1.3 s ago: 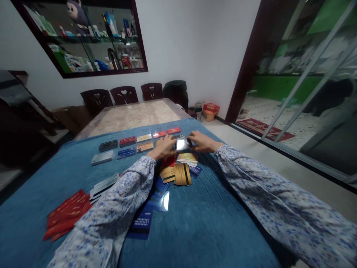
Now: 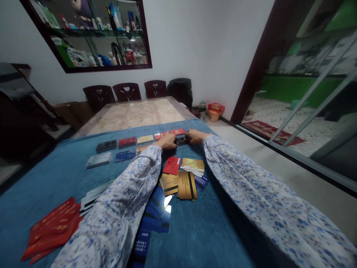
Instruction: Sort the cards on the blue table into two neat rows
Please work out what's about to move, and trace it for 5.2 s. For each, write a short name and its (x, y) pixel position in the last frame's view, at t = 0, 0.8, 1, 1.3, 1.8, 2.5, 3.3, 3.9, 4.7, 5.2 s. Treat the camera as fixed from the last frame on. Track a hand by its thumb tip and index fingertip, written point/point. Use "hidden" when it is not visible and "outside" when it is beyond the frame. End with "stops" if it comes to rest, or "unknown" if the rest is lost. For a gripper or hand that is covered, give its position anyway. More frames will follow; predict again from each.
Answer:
bunch of gold cards with black stripes: (180, 185) (180, 185) (180, 185) (180, 185) (180, 185) (185, 182) (185, 185) (184, 184) (179, 174) (179, 174)
left hand: (175, 147)/(176, 143) (174, 147)/(176, 143) (175, 147)/(177, 142) (174, 149)/(176, 146) (174, 165)/(177, 163) (187, 196)/(192, 190) (182, 202)/(179, 194) (178, 193)/(177, 193) (165, 179)/(174, 171) (163, 180)/(173, 175)
right hand: (191, 143)/(186, 140) (190, 143)/(185, 142) (190, 143)/(185, 142) (190, 142)/(183, 137) (191, 152)/(184, 151) (192, 174)/(179, 174) (194, 184)/(187, 184) (191, 184)/(184, 180) (190, 170)/(182, 168) (190, 170)/(182, 165)

